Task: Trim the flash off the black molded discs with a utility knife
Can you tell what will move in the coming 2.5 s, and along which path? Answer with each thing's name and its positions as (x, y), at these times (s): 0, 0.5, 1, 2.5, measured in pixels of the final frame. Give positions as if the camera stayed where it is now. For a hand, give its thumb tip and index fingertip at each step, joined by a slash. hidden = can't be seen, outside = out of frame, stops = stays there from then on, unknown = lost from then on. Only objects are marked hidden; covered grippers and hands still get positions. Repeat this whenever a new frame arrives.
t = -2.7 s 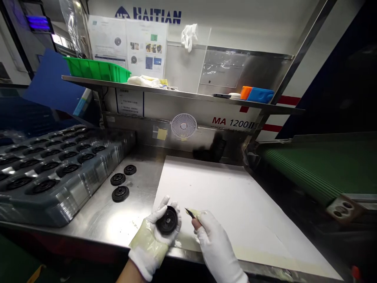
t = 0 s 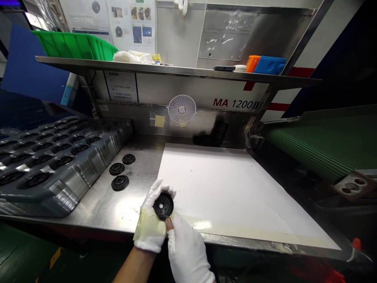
utility knife with yellowish handle: (171, 218) (169, 215) (170, 212) (175, 211)
left hand: (161, 191)/(160, 181) (157, 185)/(157, 182) (156, 190)/(158, 184) (160, 194)/(164, 185)
right hand: (172, 221)/(167, 224) (171, 219)/(168, 226) (171, 216)/(167, 224) (178, 219)/(172, 217)

